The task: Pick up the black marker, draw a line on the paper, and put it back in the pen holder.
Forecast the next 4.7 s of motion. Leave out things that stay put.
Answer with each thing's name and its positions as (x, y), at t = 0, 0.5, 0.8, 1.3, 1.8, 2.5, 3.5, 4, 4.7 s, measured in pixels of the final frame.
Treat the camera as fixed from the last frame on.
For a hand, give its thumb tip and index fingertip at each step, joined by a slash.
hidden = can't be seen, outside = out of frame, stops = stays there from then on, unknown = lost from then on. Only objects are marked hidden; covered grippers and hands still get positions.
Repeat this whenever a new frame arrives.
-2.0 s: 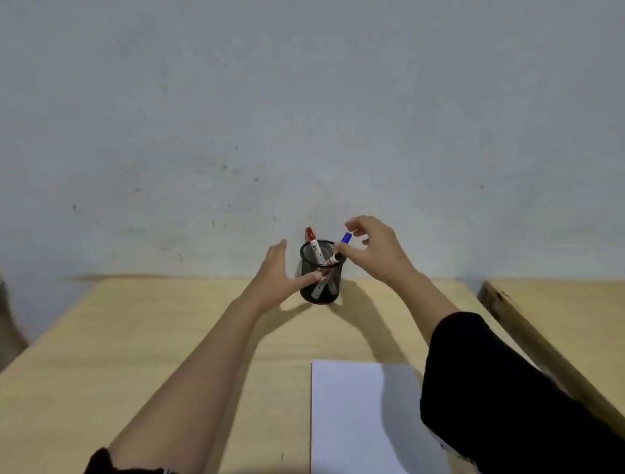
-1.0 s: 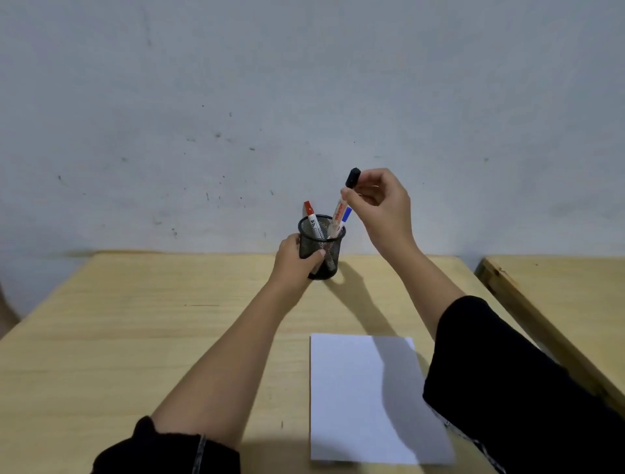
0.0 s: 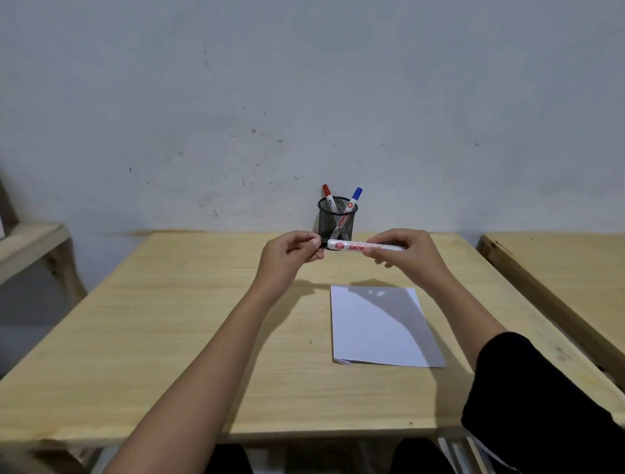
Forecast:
black marker: (359, 247) (372, 243) (365, 244) (373, 260) (386, 262) (363, 264) (361, 266) (385, 255) (384, 254)
black marker cap: (321, 243) (330, 249) (311, 255) (295, 281) (298, 287) (298, 287) (298, 287) (298, 287) (317, 259)
left hand: (315, 243)/(321, 239) (325, 246)/(331, 256) (306, 250)/(312, 262) (300, 281)/(297, 286) (327, 285)/(323, 265) (347, 330)/(343, 302) (346, 330)/(343, 303) (349, 328)/(338, 311) (318, 262)/(316, 259)
right hand: (365, 251)/(367, 244) (357, 242)/(357, 243) (345, 252)/(346, 243) (350, 267)/(357, 257) (362, 264)/(365, 258) (344, 273)/(344, 275) (343, 276)/(344, 273) (363, 252)/(363, 250) (363, 250)/(361, 247)

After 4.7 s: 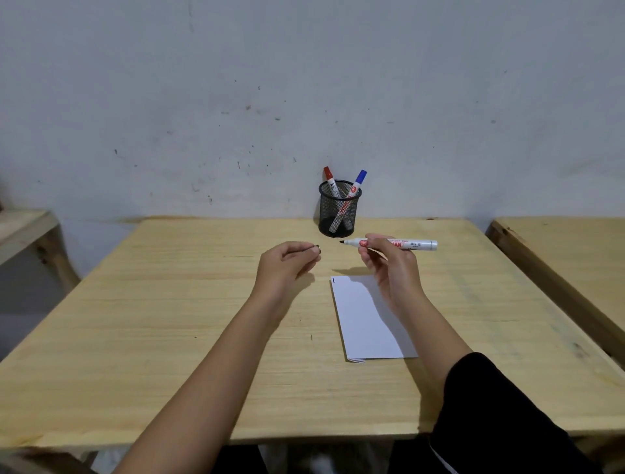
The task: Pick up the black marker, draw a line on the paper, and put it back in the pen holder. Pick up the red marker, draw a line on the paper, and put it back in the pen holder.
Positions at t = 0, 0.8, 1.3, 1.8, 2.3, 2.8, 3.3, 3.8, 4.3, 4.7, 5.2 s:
black marker: (390, 243) (380, 243) (376, 242) (350, 242) (351, 218) (365, 164) (351, 190) hidden hidden hidden (348, 198)
red marker: (337, 196) (337, 196) (337, 196) (337, 196) (337, 196) (337, 196) (337, 196) (337, 196) (333, 195) (342, 162) (363, 222)
black marker cap: (317, 249) (334, 250) (333, 248) (312, 236) (341, 180) (380, 141) (361, 172) stops
red marker cap: (328, 173) (328, 173) (328, 173) (328, 173) (328, 173) (328, 173) (328, 173) (328, 173) (322, 174) (344, 130) (347, 214)
left hand: (318, 252)/(316, 249) (335, 253)/(337, 247) (333, 249)/(337, 245) (309, 239)/(312, 230) (345, 184)/(345, 175) (354, 214)/(337, 197) (354, 208)/(335, 196) (351, 210)/(335, 195) (348, 210)/(333, 191) (349, 211)/(330, 196) (344, 204)/(350, 203)
right hand: (367, 240)/(365, 236) (358, 242)/(355, 241) (351, 238)/(349, 240) (366, 246)/(366, 237) (345, 227)/(344, 218) (356, 170)/(362, 165) (354, 188)/(358, 185) (342, 167)/(341, 161) (326, 182)/(330, 183) (339, 147)/(343, 140) (356, 221)/(347, 211)

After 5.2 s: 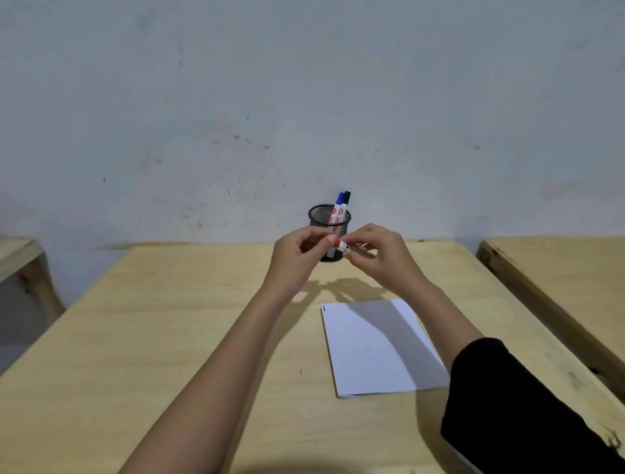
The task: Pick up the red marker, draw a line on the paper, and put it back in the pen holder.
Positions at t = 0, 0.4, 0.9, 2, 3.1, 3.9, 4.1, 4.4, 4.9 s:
red marker: (352, 250) (358, 250) (368, 257) (365, 275) (355, 282) (382, 267) (386, 260) (386, 261) (376, 265)
red marker cap: (335, 243) (317, 249) (305, 257) (283, 305) (283, 305) (283, 305) (287, 299) (294, 289) (307, 269)
left hand: (332, 234)/(337, 233) (312, 247)/(317, 243) (297, 249)/(306, 260) (346, 351)/(327, 346) (346, 353)/(336, 334) (334, 331)/(330, 328) (300, 292)/(298, 278) (288, 298)/(293, 301) (300, 261)/(303, 261)
right hand: (345, 250)/(335, 240) (370, 256)/(375, 246) (348, 261)/(352, 252) (341, 283)/(345, 283) (336, 292)/(340, 292) (353, 267)/(356, 266) (358, 258)/(360, 258) (359, 262)/(359, 258) (351, 267)/(350, 262)

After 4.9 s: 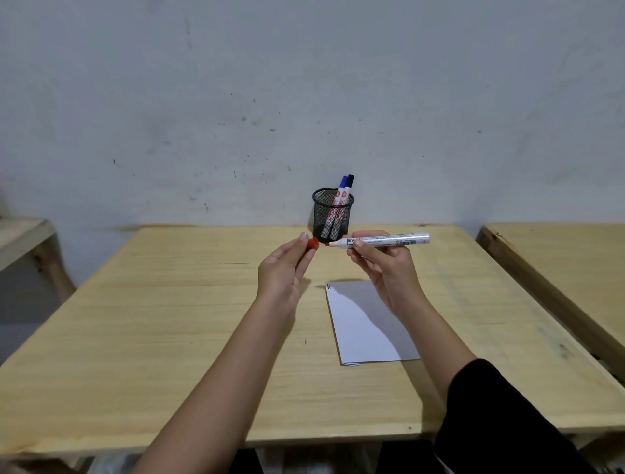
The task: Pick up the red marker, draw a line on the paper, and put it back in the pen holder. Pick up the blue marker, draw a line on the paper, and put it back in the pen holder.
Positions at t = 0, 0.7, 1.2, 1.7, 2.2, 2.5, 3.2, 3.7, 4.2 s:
red marker: (379, 241) (374, 247) (349, 243) (331, 228) (372, 159) (358, 176) (348, 187) (341, 201) (341, 201)
blue marker: (335, 207) (335, 207) (335, 207) (335, 207) (335, 207) (335, 207) (335, 207) (333, 204) (334, 181)
red marker cap: (312, 244) (330, 252) (306, 242) (329, 196) (389, 135) (367, 154) (354, 164) (345, 179) (345, 179)
blue marker cap: (344, 182) (344, 182) (344, 182) (344, 182) (344, 182) (344, 182) (344, 182) (341, 181) (341, 154)
left hand: (306, 237)/(308, 238) (328, 246)/(327, 244) (305, 235)/(303, 232) (339, 185)/(339, 183) (335, 217)/(321, 208) (347, 224)/(328, 205) (345, 222)/(325, 206) (343, 223)/(324, 206) (347, 221)/(326, 211)
right hand: (354, 243)/(354, 237) (349, 249)/(346, 243) (353, 243)/(352, 237) (325, 238)/(329, 228) (362, 169)/(367, 170) (349, 188)/(353, 188) (340, 197)/(352, 190) (331, 189)/(338, 187) (331, 165)/(337, 160)

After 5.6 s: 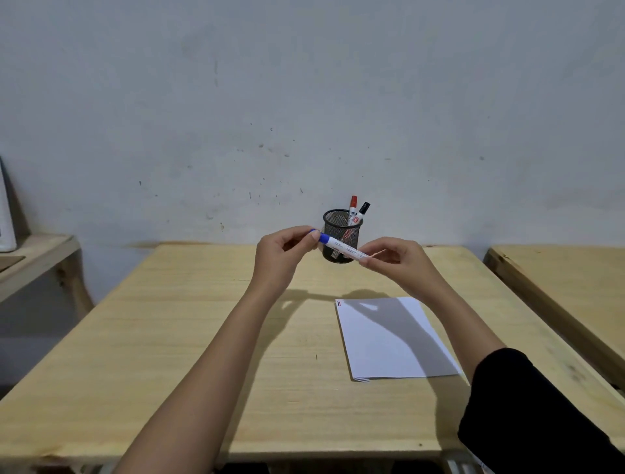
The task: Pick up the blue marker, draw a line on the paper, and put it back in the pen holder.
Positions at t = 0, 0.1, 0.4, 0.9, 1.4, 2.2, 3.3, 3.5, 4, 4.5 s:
blue marker: (347, 250) (353, 253) (361, 261) (367, 261) (389, 256) (388, 267) (370, 279) (369, 279) (370, 279) (390, 269)
blue marker cap: (322, 237) (319, 241) (323, 252) (329, 264) (317, 278) (307, 302) stops
left hand: (317, 235)/(322, 232) (311, 240)/(315, 236) (316, 253)/(321, 251) (330, 267)/(335, 263) (314, 274)/(316, 286) (362, 341)/(352, 328) (359, 345)/(351, 326) (360, 345)/(351, 327) (359, 344)/(351, 324) (356, 338)/(349, 328)
right hand: (359, 259)/(357, 254) (365, 264)/(363, 255) (367, 269)/(375, 260) (367, 256)/(365, 255) (386, 251)/(384, 250) (357, 274)/(366, 270) (346, 288)/(355, 286) (346, 289)/(353, 287) (348, 291)/(353, 289) (370, 267)/(368, 265)

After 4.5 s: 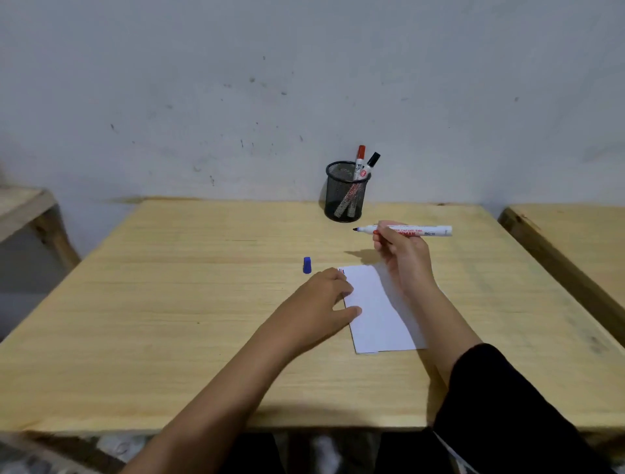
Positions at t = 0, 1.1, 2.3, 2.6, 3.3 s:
blue marker: (404, 231) (393, 225) (347, 213) (365, 183) (348, 167)
blue marker cap: (307, 265) (338, 232) (336, 175) (373, 149) (356, 142)
left hand: (361, 305)/(353, 293) (334, 235)/(335, 229) (337, 178)/(337, 165) (340, 163)/(340, 158) (354, 197)/(344, 176)
right hand: (379, 227)/(376, 225) (369, 225)/(370, 224) (346, 232)/(347, 220) (357, 189)/(359, 184) (345, 164)/(350, 162)

